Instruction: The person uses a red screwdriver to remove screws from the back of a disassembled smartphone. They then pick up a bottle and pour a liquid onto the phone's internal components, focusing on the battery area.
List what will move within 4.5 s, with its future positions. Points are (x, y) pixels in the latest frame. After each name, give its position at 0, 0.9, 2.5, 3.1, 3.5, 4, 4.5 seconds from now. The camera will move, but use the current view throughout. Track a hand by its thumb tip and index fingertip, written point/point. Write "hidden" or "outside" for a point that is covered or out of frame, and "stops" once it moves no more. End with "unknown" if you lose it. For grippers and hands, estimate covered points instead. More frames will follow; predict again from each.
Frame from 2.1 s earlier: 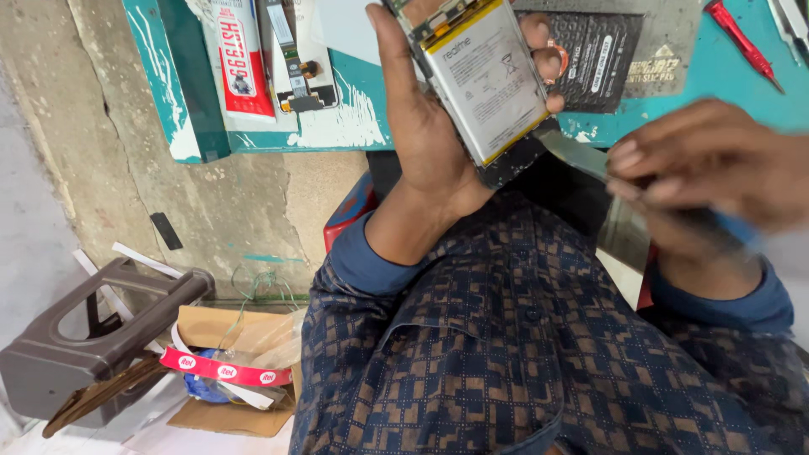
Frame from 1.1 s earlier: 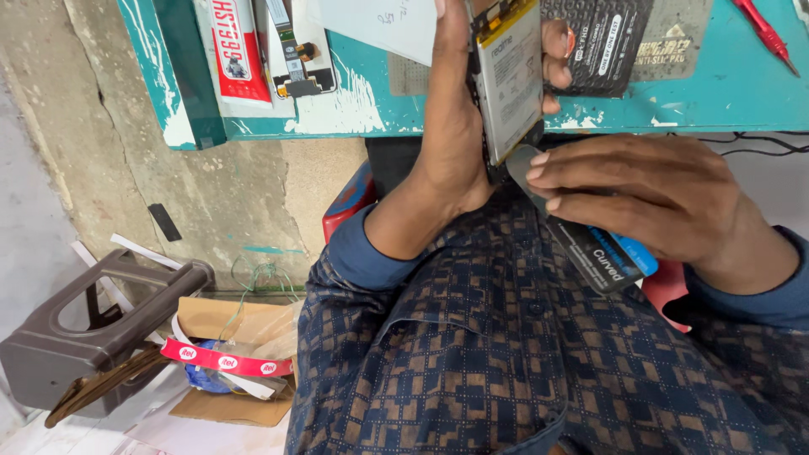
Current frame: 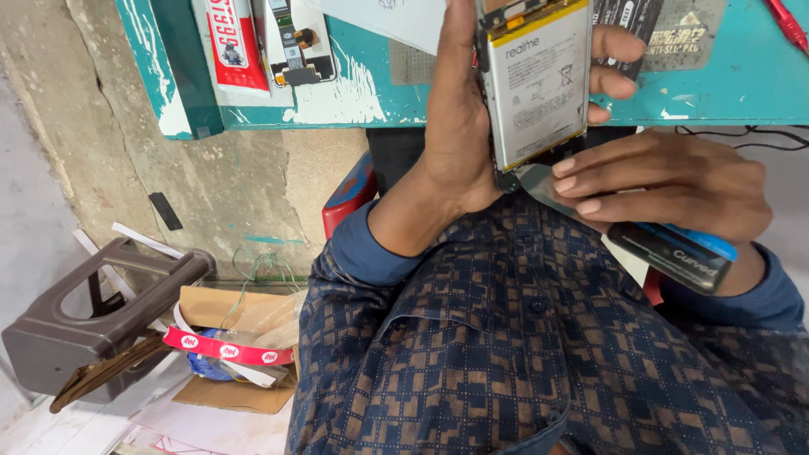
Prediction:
opened smartphone with exposed battery: (536, 70) (501, 61) (367, 75) (468, 28) (474, 23) (471, 20) (485, 24)
metal pry tool with blue and black handle: (632, 233) (528, 219) outside outside stops
left hand: (441, 17)/(588, 28) (397, 15)/(540, 16) (280, 72)/(379, 8) outside outside (399, 1)/outside outside
right hand: (589, 236)/(588, 203) (531, 210)/(521, 197) (451, 31)/(458, 16) (508, 108)/(496, 85) (513, 97)/(509, 79) (512, 89)/(530, 91) (509, 93)/(529, 95)

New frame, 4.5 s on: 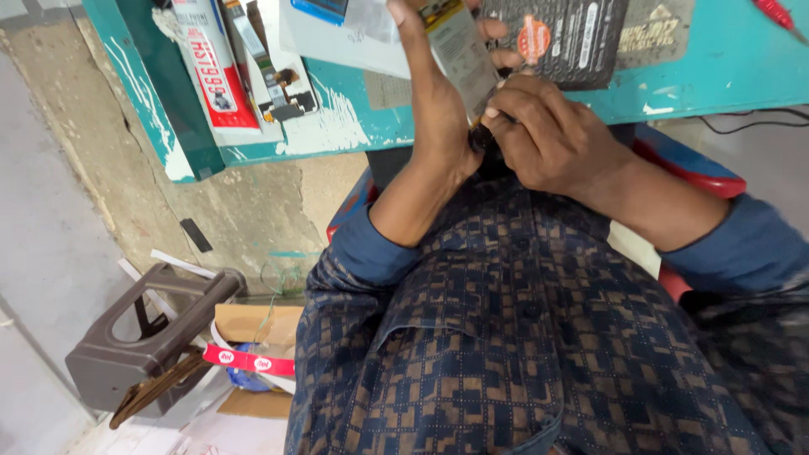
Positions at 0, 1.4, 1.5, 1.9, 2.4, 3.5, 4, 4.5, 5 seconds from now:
opened smartphone with exposed battery: (458, 48) (430, 80) (436, 77) (443, 76) (459, 76) (481, 73) (475, 76) (467, 77) (463, 77)
dark bottle with white and yellow label: hidden hidden hidden (635, 35) (618, 42) (624, 41) (622, 50) (615, 63) (609, 74)
left hand: (390, 21)/(479, 5) (314, 98)/outside (325, 100)/outside (327, 107)/(472, 25) (364, 113)/(494, 9) (390, 104)/(524, 22) (378, 102)/(538, 18) (371, 101)/(539, 41) (365, 95)/(516, 27)

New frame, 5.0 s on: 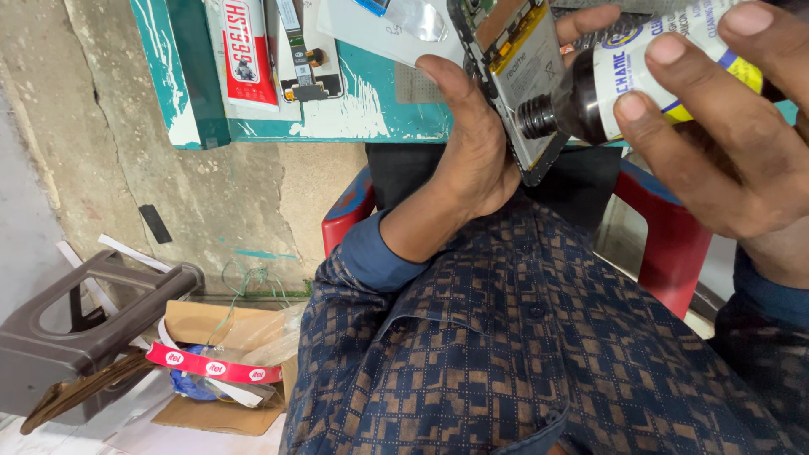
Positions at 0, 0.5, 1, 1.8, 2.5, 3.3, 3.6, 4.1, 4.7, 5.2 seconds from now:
opened smartphone with exposed battery: (513, 70) (510, 66) (507, 46) (496, 35) (498, 54) (491, 24) (513, 39) (529, 52) stops
dark bottle with white and yellow label: (657, 78) (659, 83) (678, 85) (664, 98) (753, 74) (716, 31) (751, 31) (767, 53) (758, 62) (756, 63)
left hand: (419, 71)/(565, 32) (413, 75)/(553, 21) (408, 56)/outside (387, 43)/outside (412, 38)/outside (414, 23)/outside (419, 22)/outside (438, 33)/outside (441, 39)/(601, 2) (444, 36)/(604, 2)
right hand: (634, 121)/(623, 106) (643, 119)/(624, 106) (637, 131)/(621, 115) (631, 134)/(614, 125) (671, 121)/(786, 60) (665, 68)/outside (715, 66)/outside (744, 85)/(777, 13) (737, 92)/(771, 21) (736, 93)/(770, 25)

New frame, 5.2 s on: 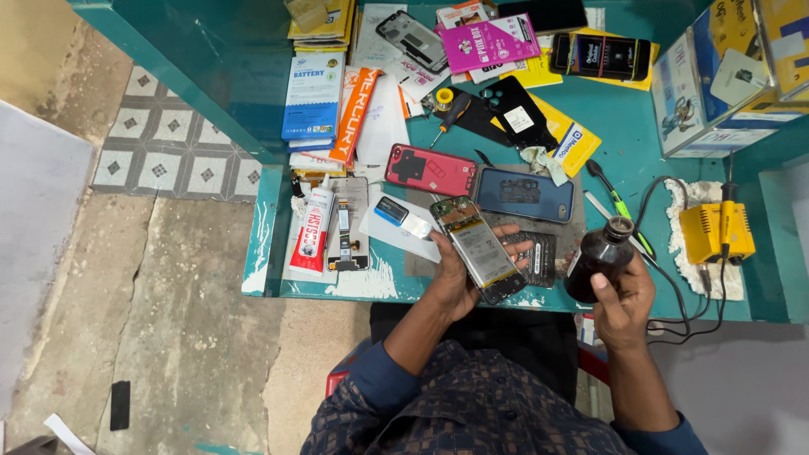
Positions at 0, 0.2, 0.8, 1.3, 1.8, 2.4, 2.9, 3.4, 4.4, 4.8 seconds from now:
dark bottle with white and yellow label: (599, 260) (600, 261) (594, 260) (589, 260) (587, 261) (586, 261) (579, 259) (579, 258) (594, 261) (599, 255)
left hand: (430, 236)/(514, 229) (430, 235)/(513, 229) (430, 235)/(513, 229) (425, 232)/(507, 228) (427, 232)/(501, 224) (426, 232)/(507, 229) (442, 244)/(507, 230) (444, 243)/(501, 225) (406, 217)/(489, 202) (414, 214)/(498, 194)
right hand: (595, 275)/(598, 243) (595, 275)/(599, 243) (589, 275)/(592, 242) (584, 272)/(589, 241) (583, 273)/(588, 242) (582, 273)/(584, 244) (576, 271)/(581, 242) (574, 269)/(580, 242) (563, 280)/(609, 237) (590, 272)/(590, 246)

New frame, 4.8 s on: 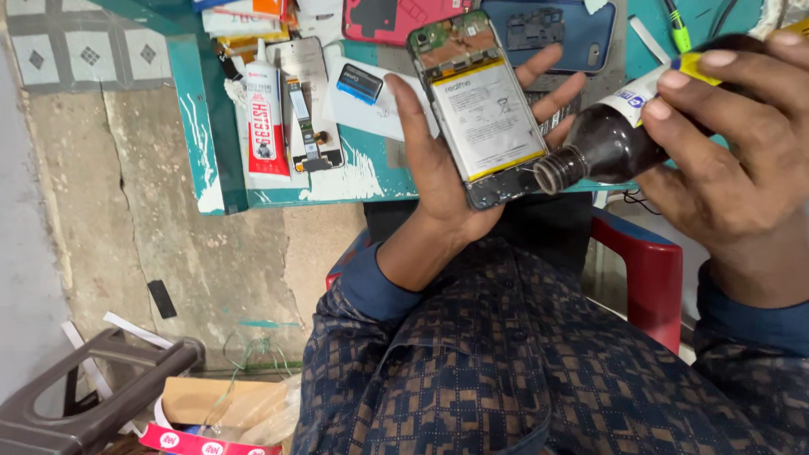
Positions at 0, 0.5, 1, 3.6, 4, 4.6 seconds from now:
opened smartphone with exposed battery: (480, 109) (477, 112) (483, 113) (403, 131) (441, 107) (461, 107)
dark bottle with white and yellow label: (651, 120) (629, 126) (620, 124) hidden hidden hidden
left hand: (384, 88)/(505, 37) (399, 95)/(505, 41) (411, 94)/(505, 47) (334, 119)/(411, 90) (375, 92)/(466, 79) (418, 87)/(482, 98)
right hand: (632, 144)/(643, 110) (620, 157)/(590, 144) (627, 160)/(582, 146) unknown

